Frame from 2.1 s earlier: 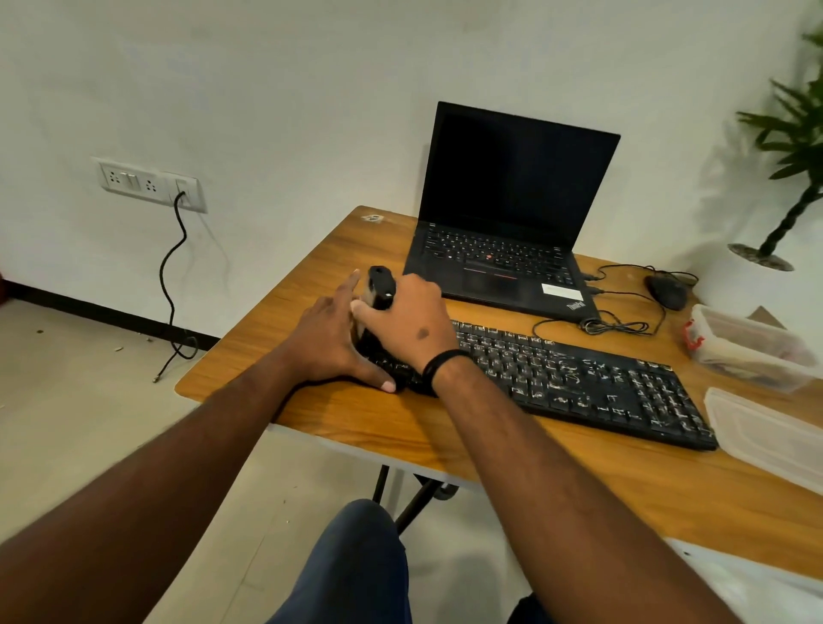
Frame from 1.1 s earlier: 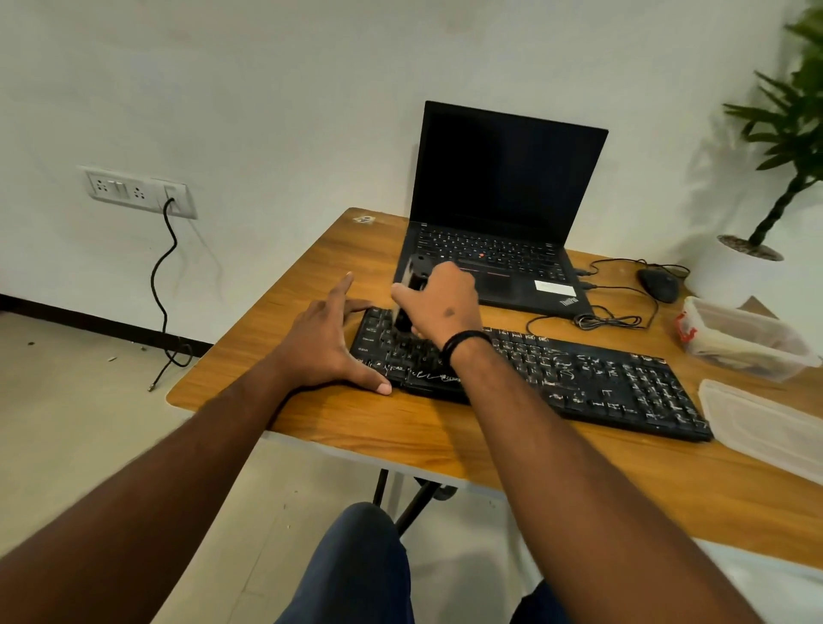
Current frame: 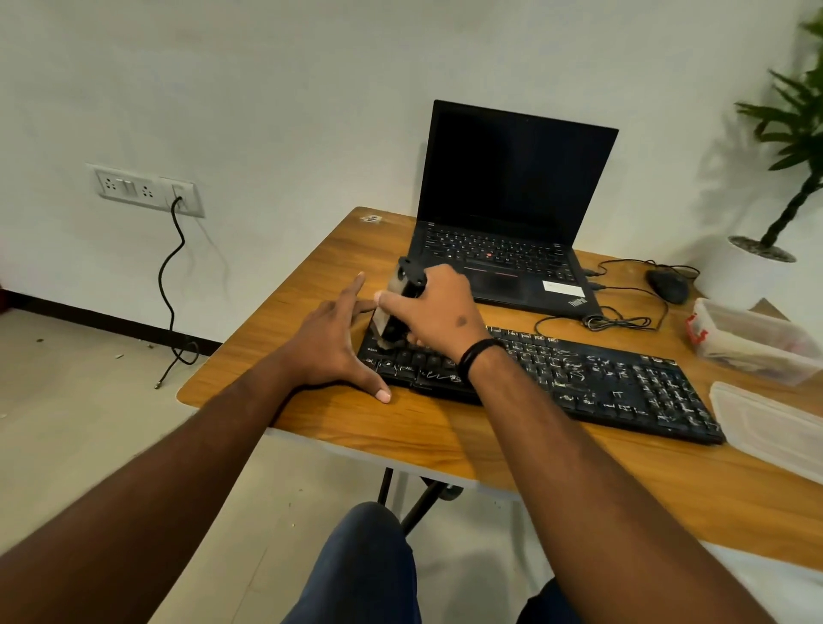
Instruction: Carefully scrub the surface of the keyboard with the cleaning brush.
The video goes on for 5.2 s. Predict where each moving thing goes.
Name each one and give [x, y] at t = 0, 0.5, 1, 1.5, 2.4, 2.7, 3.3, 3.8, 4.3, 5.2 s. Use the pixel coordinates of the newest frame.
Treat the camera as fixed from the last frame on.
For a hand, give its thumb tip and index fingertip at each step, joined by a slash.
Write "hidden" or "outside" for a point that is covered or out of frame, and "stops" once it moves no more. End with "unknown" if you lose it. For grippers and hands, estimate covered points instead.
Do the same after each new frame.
black and grey cleaning brush: [399, 301] [416, 340] [398, 346] [373, 326] [375, 318] [418, 286] [402, 291] [420, 328] [473, 343] [462, 335]
left hand: [391, 397]/[364, 271] [384, 406]/[367, 276] [383, 403]/[365, 276] [384, 404]/[360, 275] [381, 403]/[363, 279] [385, 404]/[362, 278] [383, 403]/[363, 278] [381, 404]/[363, 280] [425, 399]/[385, 276] [427, 401]/[384, 279]
right hand: [382, 293]/[402, 313] [397, 333]/[419, 348] [379, 336]/[393, 347] [352, 338]/[371, 337] [359, 321]/[376, 329] [400, 280]/[416, 300] [394, 280]/[401, 304] [404, 319]/[417, 334] [455, 331]/[464, 346] [440, 343]/[470, 353]

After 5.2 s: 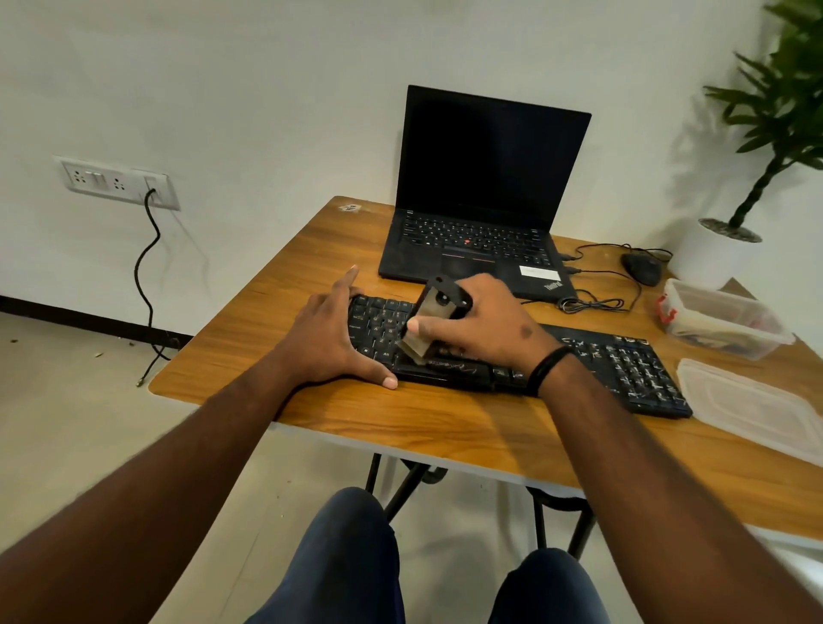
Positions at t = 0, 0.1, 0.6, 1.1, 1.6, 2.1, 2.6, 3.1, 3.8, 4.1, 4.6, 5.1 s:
black and grey cleaning brush: [433, 318] [439, 331] [473, 345] [498, 346] [467, 342] [395, 333] [451, 330] [467, 331] [468, 265] [454, 269] [459, 276] [473, 281]
right hand: [411, 326]/[441, 335] [416, 334]/[443, 343] [452, 337]/[467, 353] [481, 331]/[487, 352] [453, 326]/[468, 347] [376, 346]/[402, 342] [441, 348]/[451, 334] [453, 345]/[468, 337] [454, 251]/[462, 266] [434, 265]/[453, 281] [443, 271]/[461, 283] [456, 274]/[471, 287]

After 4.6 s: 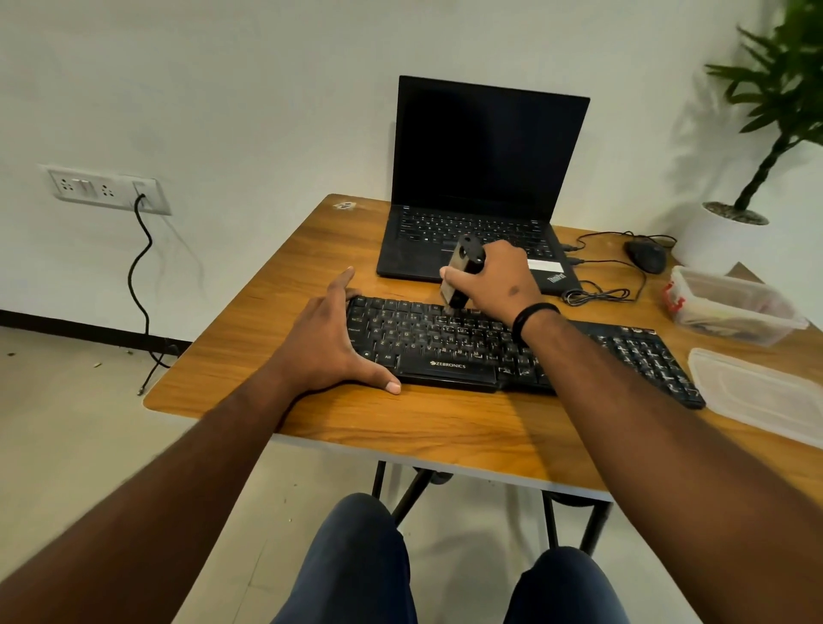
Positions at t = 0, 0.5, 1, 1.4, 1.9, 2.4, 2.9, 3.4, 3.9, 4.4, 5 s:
black and grey cleaning brush: [462, 272] [476, 276] [501, 270] [437, 274] [461, 274] [488, 279] [474, 255] [482, 266] [479, 293] [470, 292] [463, 282]
right hand: [444, 267]/[464, 279] [458, 269]/[474, 282] [487, 259]/[501, 277] [420, 266]/[440, 279] [447, 267]/[465, 276] [477, 271]/[496, 281] [457, 246]/[476, 264] [466, 255]/[486, 274] [463, 281]/[485, 295] [455, 280]/[472, 292] [447, 274]/[460, 290]

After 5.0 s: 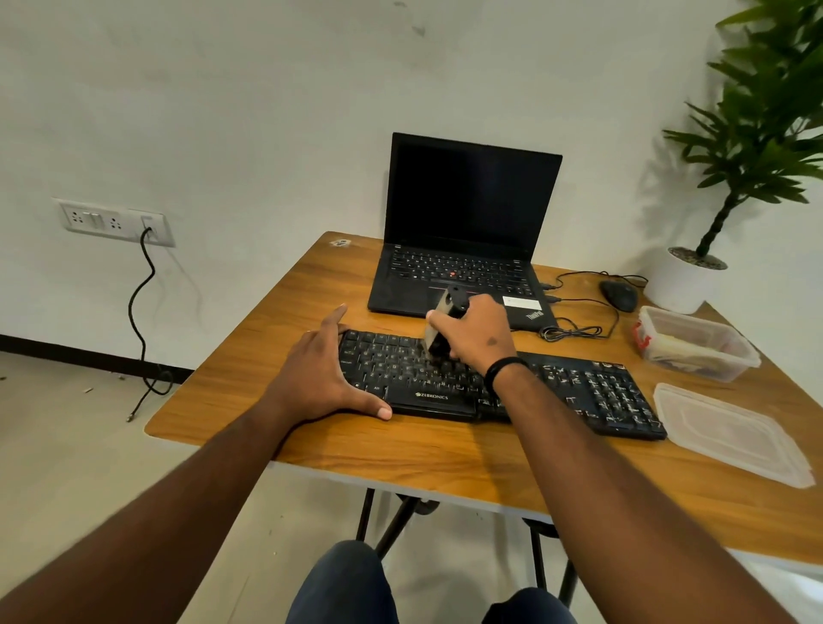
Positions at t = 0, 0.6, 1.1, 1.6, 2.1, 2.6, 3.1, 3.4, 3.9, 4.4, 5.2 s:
black and grey cleaning brush: [444, 322] [444, 329] [454, 333] [455, 331] [381, 329] [477, 328] [472, 353] [465, 351] [454, 347] [451, 351] [463, 348]
right hand: [429, 314]/[441, 328] [435, 319]/[446, 331] [450, 320]/[462, 331] [446, 320]/[459, 332] [369, 319]/[378, 340] [464, 315]/[478, 341] [461, 339]/[474, 360] [451, 340]/[468, 360] [437, 335]/[451, 360] [439, 338]/[450, 350] [452, 336]/[462, 348]

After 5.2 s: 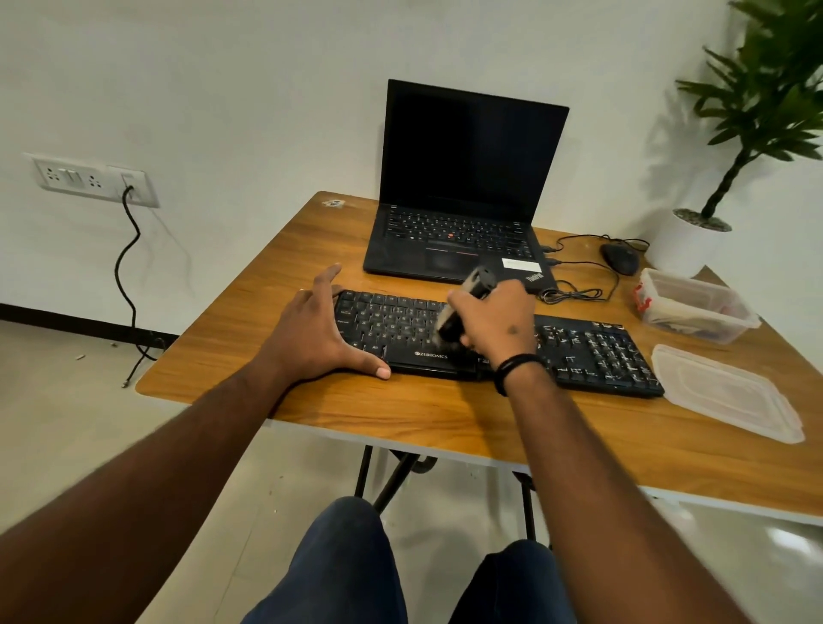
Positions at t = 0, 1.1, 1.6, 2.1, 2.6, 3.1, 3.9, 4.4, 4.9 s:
black and grey cleaning brush: [463, 306] [394, 309] [423, 309] [535, 285] [502, 272] [495, 268] [517, 273] [530, 279] [538, 276]
left hand: [393, 372]/[343, 265] [391, 372]/[342, 264] [392, 372]/[342, 264] [399, 370]/[348, 263] [416, 373]/[361, 263] stops
right hand: [452, 294]/[461, 307] [386, 333]/[392, 316] [416, 325]/[427, 312] [531, 270]/[536, 284] [492, 263]/[497, 274] [479, 263]/[493, 275] [503, 269]/[517, 284] [517, 274]/[527, 292] [522, 270]/[529, 286]

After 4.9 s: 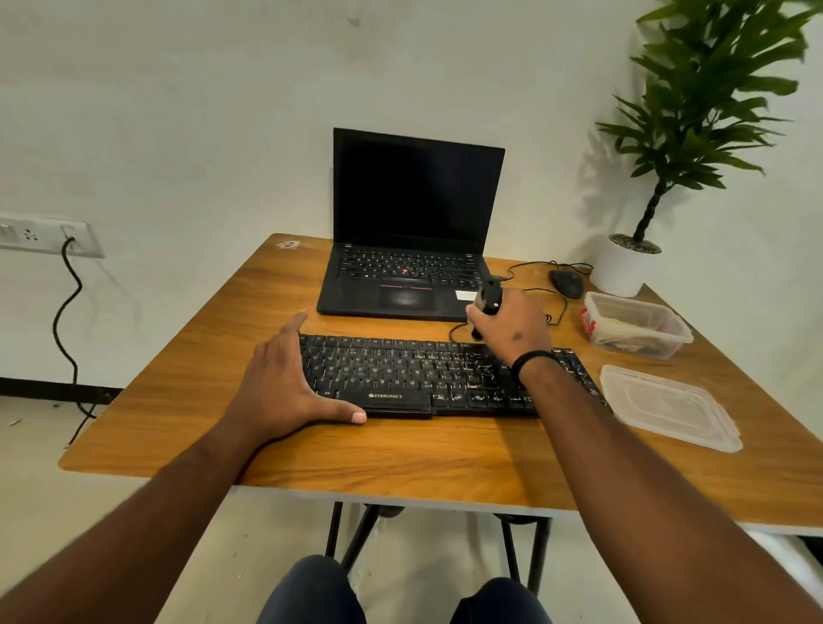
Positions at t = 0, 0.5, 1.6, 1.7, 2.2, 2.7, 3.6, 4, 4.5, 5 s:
black and grey cleaning brush: [485, 309] [473, 317] [455, 318] [482, 317] [428, 320] [458, 318] [447, 319] [466, 312] [436, 312] [437, 319]
right hand: [470, 304]/[478, 319] [458, 308]/[469, 321] [445, 313]/[459, 318] [470, 311]/[485, 316] [413, 324]/[425, 320] [449, 331]/[456, 314] [440, 330]/[444, 315] [453, 313]/[468, 308] [421, 309]/[441, 310] [424, 319]/[438, 310]

